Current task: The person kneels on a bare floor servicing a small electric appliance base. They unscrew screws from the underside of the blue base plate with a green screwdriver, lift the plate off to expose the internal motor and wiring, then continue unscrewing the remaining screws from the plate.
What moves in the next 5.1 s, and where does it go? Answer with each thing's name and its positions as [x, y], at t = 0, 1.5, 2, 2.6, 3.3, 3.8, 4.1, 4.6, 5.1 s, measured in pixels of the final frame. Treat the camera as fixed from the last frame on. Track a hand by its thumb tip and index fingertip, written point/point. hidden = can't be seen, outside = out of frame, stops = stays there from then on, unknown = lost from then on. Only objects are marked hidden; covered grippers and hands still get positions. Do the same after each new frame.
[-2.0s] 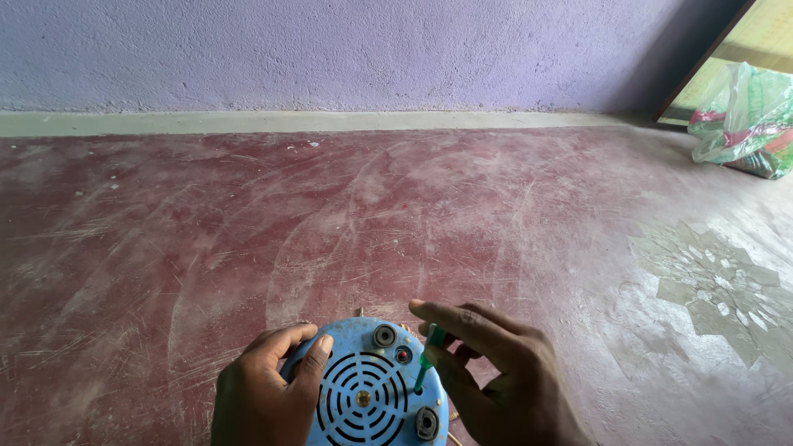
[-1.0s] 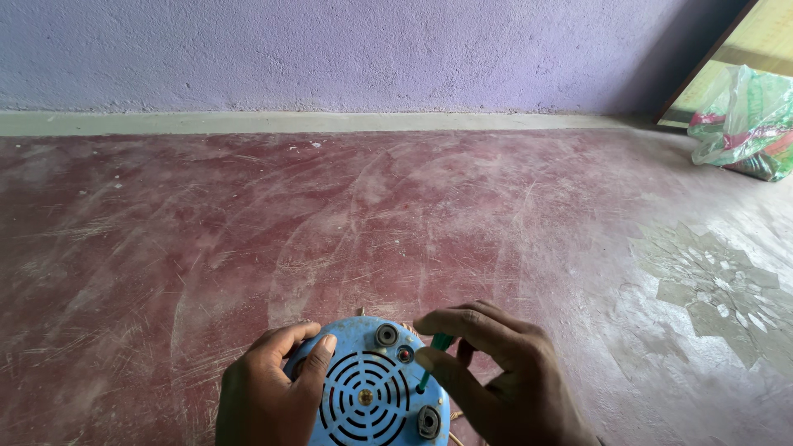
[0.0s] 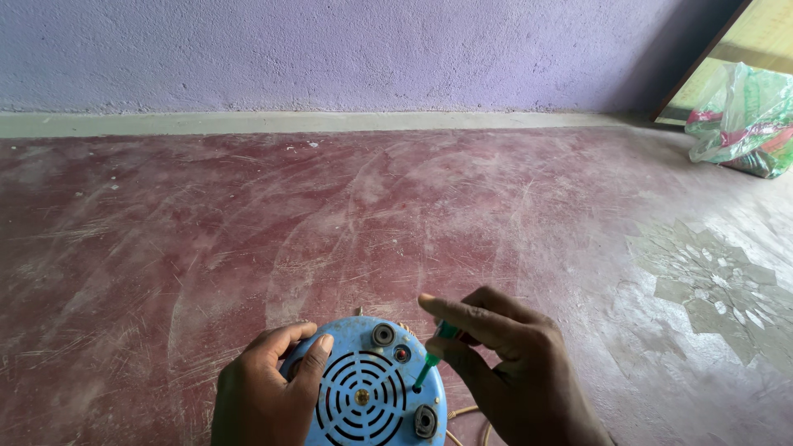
green screwdriver: [434, 353] [420, 331] [400, 316] [403, 292] [415, 320] [407, 315] [426, 325] [440, 347] [459, 364]
left hand: [328, 332]/[308, 329] [314, 312]/[301, 314] [326, 301]/[309, 328] [159, 280]/[241, 262] [201, 315]/[269, 322] [296, 285]/[300, 308] [305, 303]/[308, 313] [299, 328]/[303, 331] [284, 338]/[295, 347]
right hand: [435, 347]/[426, 299] [408, 322]/[409, 272] [399, 319]/[385, 291] [397, 294]/[391, 273] [427, 307]/[408, 266] [401, 319]/[385, 264] [425, 326]/[410, 281] [427, 356]/[430, 297] [441, 374]/[439, 322]

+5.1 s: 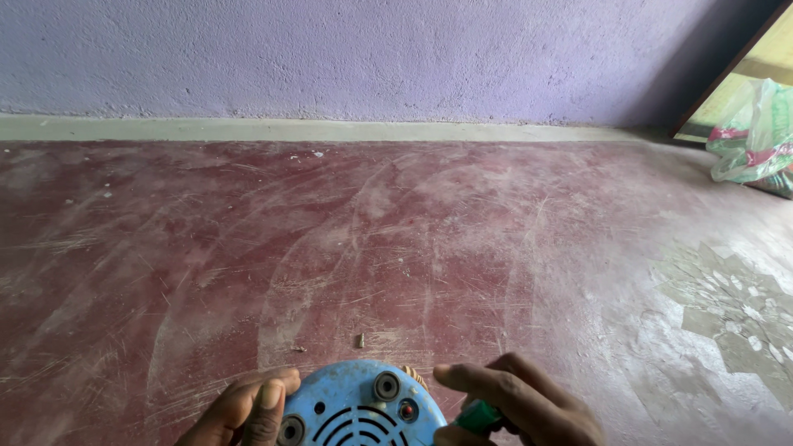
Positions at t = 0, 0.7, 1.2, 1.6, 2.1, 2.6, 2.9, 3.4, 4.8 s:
green screwdriver: [472, 421] [466, 428] [464, 420] [448, 413] [447, 417] [452, 415] [451, 409] [451, 411] hidden
left hand: [274, 378]/[287, 384] [266, 372]/[274, 373] [269, 363]/[258, 352] [304, 408]/[300, 369] [303, 409]/[300, 380] [291, 380]/[296, 381] [284, 387]/[295, 388] [289, 381]/[300, 387] [289, 372]/[293, 385]
right hand: [450, 431]/[450, 369] outside/[445, 419] [450, 434]/[446, 397] [433, 430]/[431, 364] [430, 432]/[426, 372] [424, 430]/[416, 392] [436, 426]/[432, 365] [437, 423]/[442, 356] outside

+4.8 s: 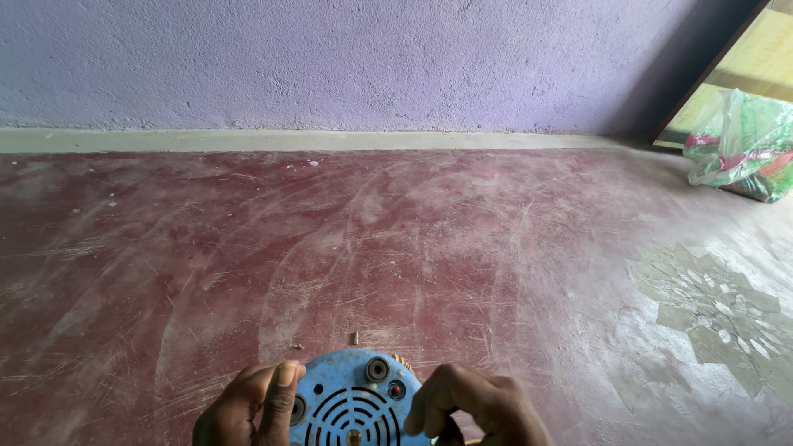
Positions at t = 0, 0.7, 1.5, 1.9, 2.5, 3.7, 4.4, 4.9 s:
green screwdriver: hidden [416, 425] [401, 404] [417, 382] [405, 377] [422, 377] [415, 379] [426, 384]
left hand: [289, 363]/[293, 377] [304, 343]/[304, 373] [415, 407]/[419, 390] [425, 398]/[403, 399] [412, 399]/[412, 374] [418, 395]/[419, 367] [415, 407]/[415, 386] [419, 399]/[412, 356]
right hand: [422, 428]/[442, 425] [434, 350]/[410, 355] [405, 409]/[352, 325] [403, 397]/[415, 349] [406, 393]/[390, 358] [423, 373]/[406, 350] [407, 390]/[389, 359] [422, 381]/[401, 350]

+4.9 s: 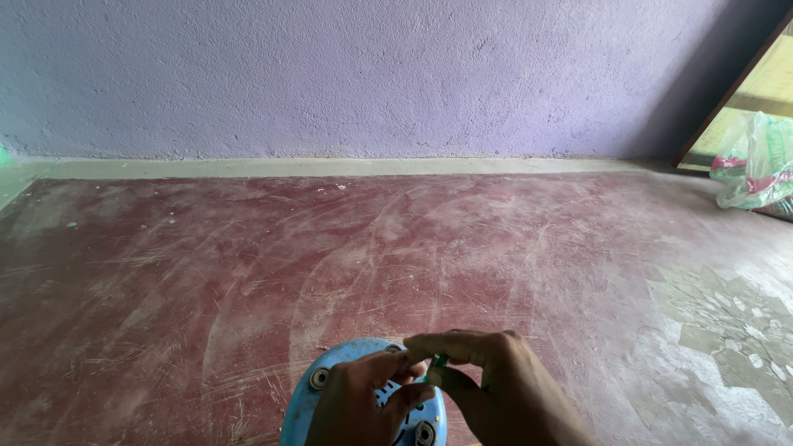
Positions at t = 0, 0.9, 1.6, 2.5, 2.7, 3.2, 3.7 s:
green screwdriver: [434, 374] [430, 371] [429, 377] [407, 425] outside outside outside
left hand: [428, 390]/[423, 351] [432, 398]/[434, 366] [379, 359]/[362, 340] outside/[267, 380] outside/[274, 386] outside/[266, 394] outside/[270, 395]
right hand: [429, 369]/[411, 342] [429, 382]/[401, 342] [430, 369]/[403, 343] [399, 438]/[393, 381] outside/[392, 410] outside/[389, 418] outside/[393, 403]

